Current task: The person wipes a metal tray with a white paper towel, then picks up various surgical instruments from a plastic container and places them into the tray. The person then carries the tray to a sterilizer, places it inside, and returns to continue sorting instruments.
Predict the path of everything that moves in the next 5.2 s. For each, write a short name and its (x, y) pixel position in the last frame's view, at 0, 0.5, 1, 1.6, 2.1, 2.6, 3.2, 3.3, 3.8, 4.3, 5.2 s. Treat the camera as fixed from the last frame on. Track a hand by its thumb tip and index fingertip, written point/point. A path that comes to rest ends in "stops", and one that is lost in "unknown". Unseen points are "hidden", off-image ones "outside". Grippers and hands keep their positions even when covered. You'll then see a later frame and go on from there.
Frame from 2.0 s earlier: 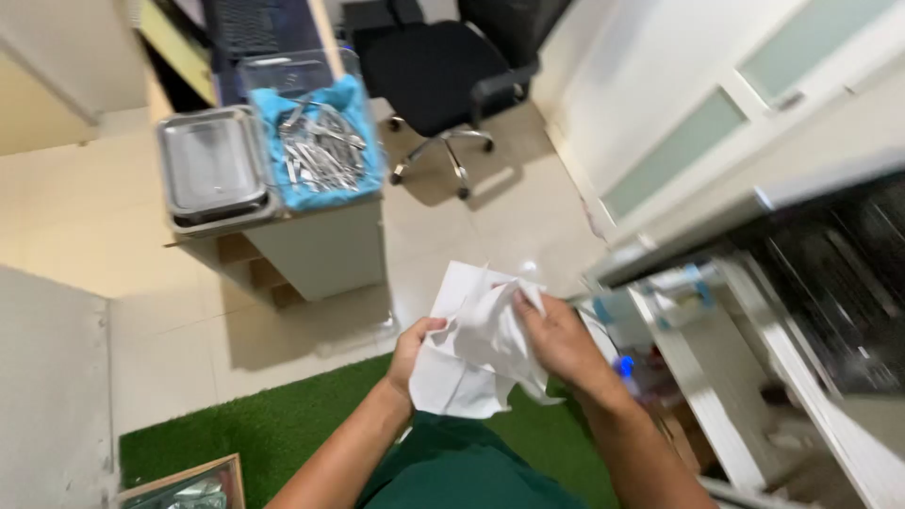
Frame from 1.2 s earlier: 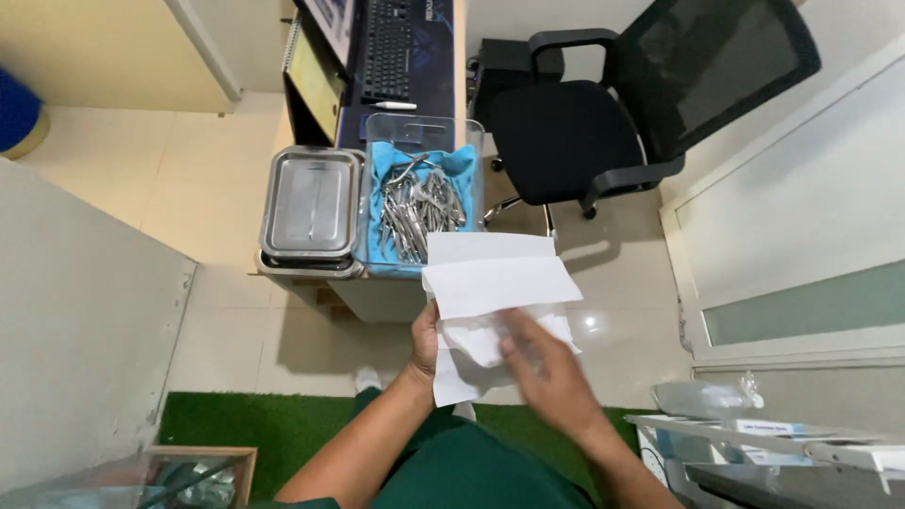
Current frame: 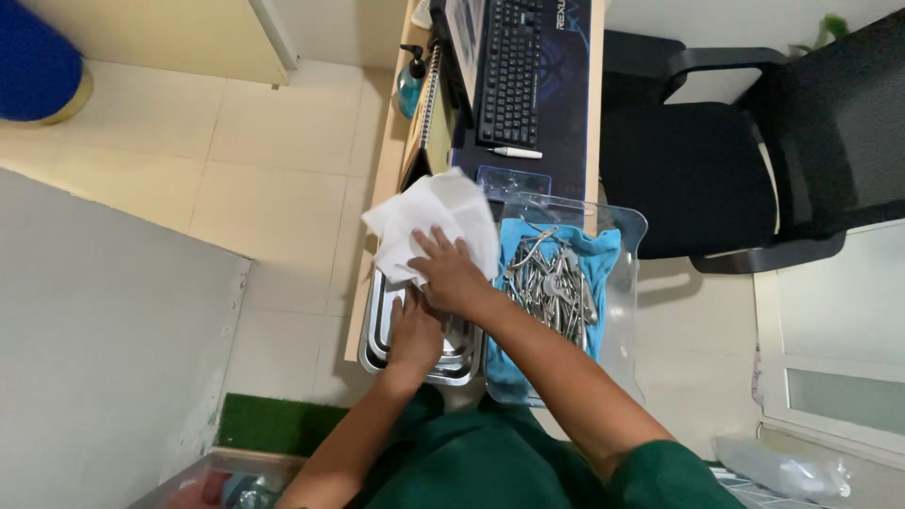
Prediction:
white paper towel: (436, 229) (428, 221) (454, 224) (443, 255) (466, 224) (446, 306) (447, 285) (435, 306) (460, 293) (485, 301) (499, 319)
left hand: (440, 321)/(437, 291) (440, 317)/(437, 300) (396, 320)/(375, 285) (410, 286)/(404, 290) (403, 313)/(395, 289) (399, 313)/(392, 289) (391, 302)/(382, 281) (392, 302)/(384, 282) (415, 287)/(428, 283) (430, 299)/(431, 290) (409, 294)/(428, 298)
right hand: (429, 286)/(410, 259) (438, 242)/(431, 232) (450, 284)/(428, 242) (438, 330)/(421, 286) (452, 261)/(439, 211) (447, 353)/(424, 320) (437, 326)/(444, 278) (430, 346)/(430, 307) (482, 291)/(468, 278) (532, 306)/(517, 288) (594, 302)/(561, 300)

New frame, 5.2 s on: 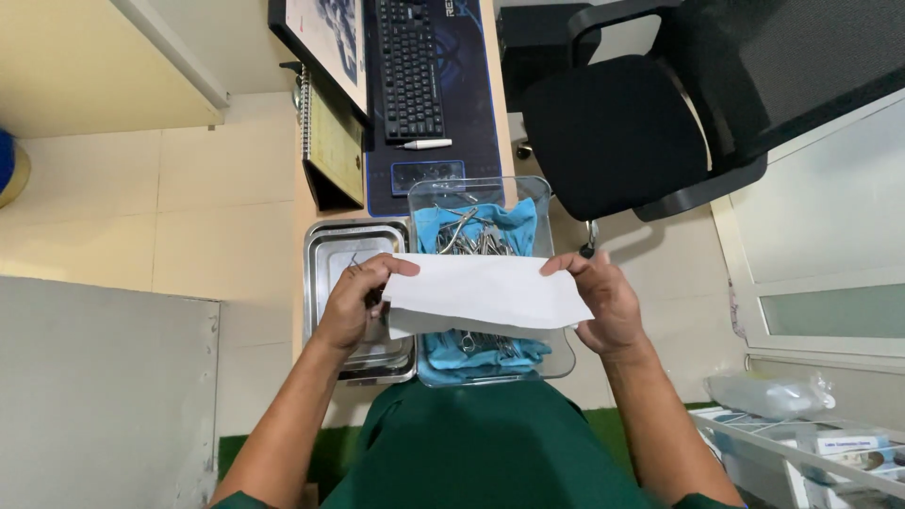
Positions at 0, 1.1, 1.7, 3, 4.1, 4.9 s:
white paper towel: (485, 294) (502, 310) (569, 301) (357, 280) (501, 341) (388, 346)
steel dental tweezers: (359, 277) (374, 251) (353, 275) hidden (332, 256) (332, 256)
thin steel dental probe: hidden hidden hidden hidden (528, 298) (420, 280)
left hand: (390, 275)/(411, 278) (378, 238)/(380, 226) (383, 268)/(361, 248) (354, 301)/(358, 277) (501, 325)/(489, 348) (364, 346)/(383, 328)
right hand: (584, 268)/(550, 269) (547, 289)/(545, 273) (575, 274)/(598, 240) (508, 272)/(513, 273) (564, 269)/(561, 272) (446, 226)/(439, 230)

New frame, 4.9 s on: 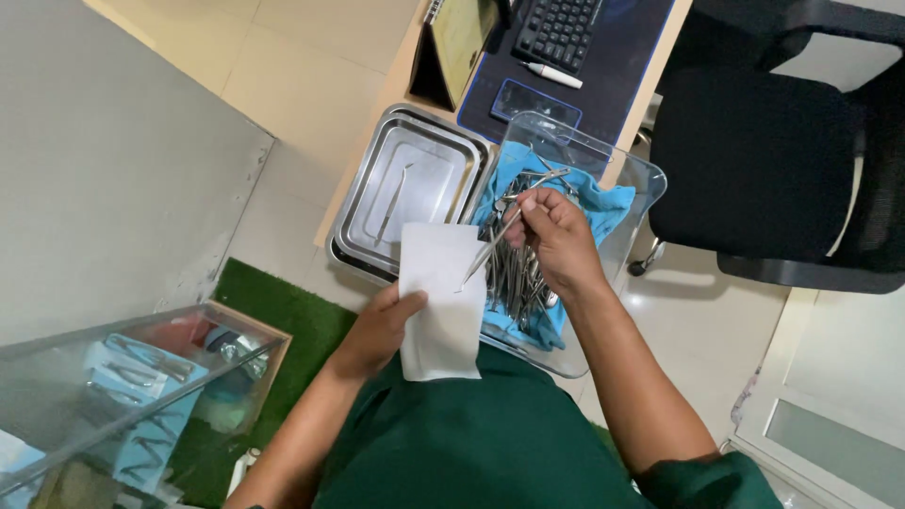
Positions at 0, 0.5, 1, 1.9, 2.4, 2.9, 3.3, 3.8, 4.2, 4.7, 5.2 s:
white paper towel: (443, 300) (324, 296) (311, 276) (328, 233) (359, 230) (347, 244) (368, 222) (410, 182) (397, 185) (377, 181) (371, 195)
thin steel dental probe: (493, 243) (345, 158) (367, 150) (508, 106) (546, 146) (495, 150) (529, 79) stops
steel dental mirror: hidden hidden hidden hidden hidden hidden hidden hidden hidden (557, 176) (510, 137)
left hand: (422, 294)/(439, 283) (304, 295)/(322, 296) (292, 270)/(308, 271) (315, 227)/(329, 223) (348, 223)/(359, 220) (333, 242)/(341, 235) (357, 217)/(365, 214) (400, 177)/(409, 175) (388, 182)/(397, 183) (366, 178)/(375, 172) (360, 194)/(368, 186)
right hand: (528, 198)/(520, 201) (418, 163)/(415, 172) (424, 183)/(425, 188) (527, 158)/(521, 156) (527, 205)/(520, 205) (447, 202)/(445, 205) (446, 190)/(445, 186) (504, 244)/(519, 244) (520, 235)/(525, 231) (551, 197)/(547, 194) (494, 188)/(487, 178)

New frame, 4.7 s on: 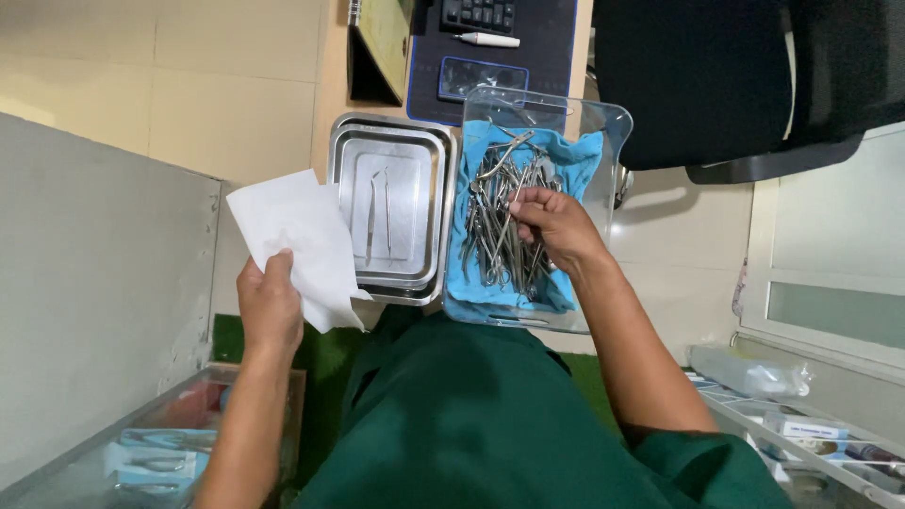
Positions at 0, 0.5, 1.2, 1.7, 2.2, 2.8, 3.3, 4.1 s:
white paper towel: (300, 247) (300, 262) (298, 262) (300, 255) (297, 268) (303, 266) (259, 253) (264, 257)
steel dental mirror: (512, 209) (437, 190) (435, 207) (412, 212) stops
left hand: (285, 251)/(295, 235) (284, 267)/(293, 249) (283, 269)/(292, 252) (286, 262)/(298, 246) (283, 277)/(290, 260) (288, 275)/(298, 260) (245, 264)/(247, 242) (248, 269)/(251, 247)
right hand: (514, 206)/(510, 202) (442, 224)/(430, 214) (439, 250)/(432, 243) (560, 225)/(568, 226) (542, 219)/(554, 214) (535, 225)/(546, 217) (545, 237)/(557, 240) (502, 236)/(496, 210)

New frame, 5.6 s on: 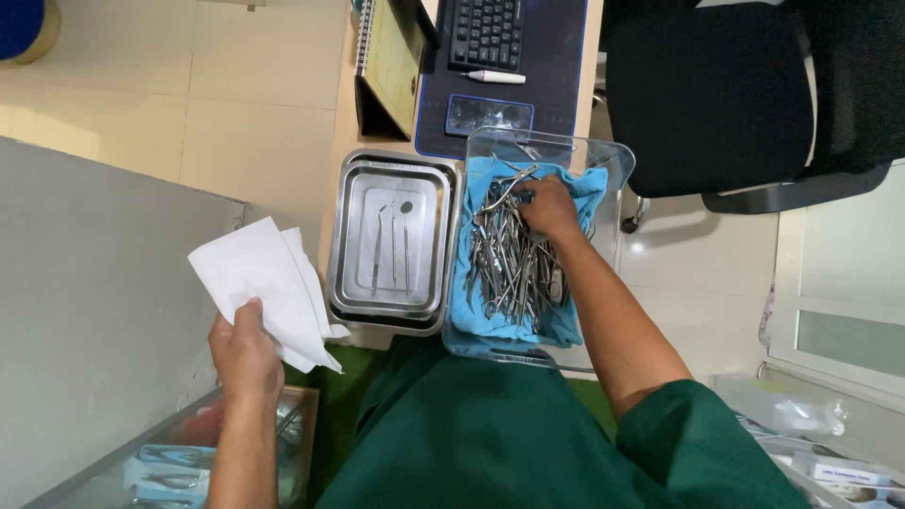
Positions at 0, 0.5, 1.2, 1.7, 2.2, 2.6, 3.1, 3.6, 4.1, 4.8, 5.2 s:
white paper towel: (269, 291) (278, 290) (362, 308) (357, 309) (282, 309) (280, 313) (361, 219) (616, 145) (646, 180) (575, 269) (543, 264)
slim steel dental instrument: hidden hidden hidden (526, 191) (425, 223) (438, 229) (435, 224) (429, 215) (418, 199) stops
left hand: (253, 300)/(258, 281) (262, 300)/(271, 285) (342, 307)/(357, 299) (338, 307)/(352, 299) (263, 308)/(277, 293) (260, 315)/(273, 299) (343, 230)/(354, 198) (569, 221)/(575, 158) (553, 234)/(584, 200) (561, 280)/(559, 259) (552, 307)/(562, 256)
right hand: (520, 207)/(517, 189) (514, 204)/(517, 189) (513, 190)/(520, 192) (541, 159)/(539, 157) (424, 179)/(431, 178) (452, 201)/(450, 195) (430, 215)/(423, 184) (650, 138)/(651, 114) (656, 191)/(690, 133) (604, 279)/(680, 263) (555, 283)/(556, 262)

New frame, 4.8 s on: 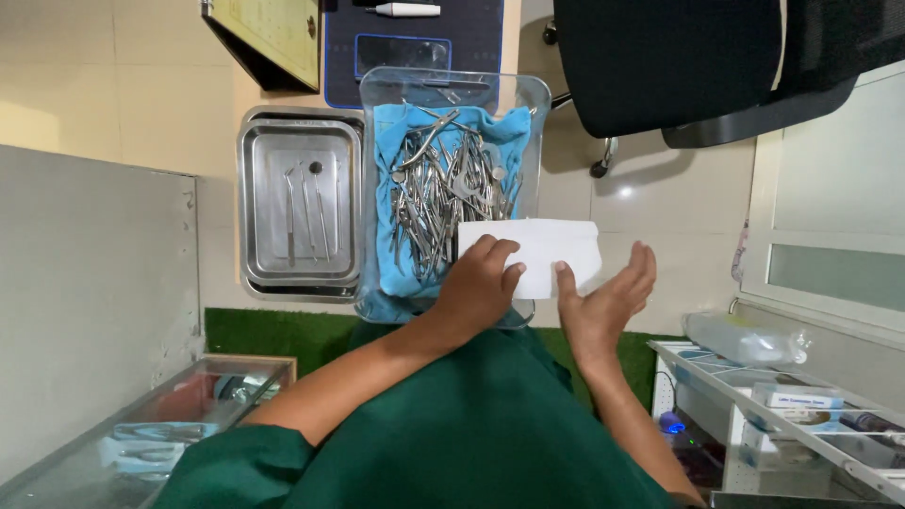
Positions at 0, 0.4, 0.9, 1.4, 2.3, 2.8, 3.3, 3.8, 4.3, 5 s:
white paper towel: (534, 257) (503, 248) (530, 247) (510, 125) (504, 78) (491, 96) (498, 121) (493, 140) (487, 159) (488, 137)
left hand: (520, 271)/(517, 248) (515, 295)/(522, 240) (518, 285)/(523, 238) (492, 289)/(510, 257) (494, 127)/(459, 98) (485, 134)/(480, 123) (482, 142)/(452, 76) (479, 160)/(477, 97) (466, 139)/(475, 126) (440, 136)/(455, 106)
right hand: (565, 265)/(641, 245) (518, 266)/(518, 242) (549, 254)/(548, 243) (547, 137)/(542, 106) (520, 116)/(508, 90) (528, 136)/(554, 75) (525, 126)/(529, 91) (512, 124)/(510, 91) (497, 138)/(498, 129) (501, 116)/(505, 116)

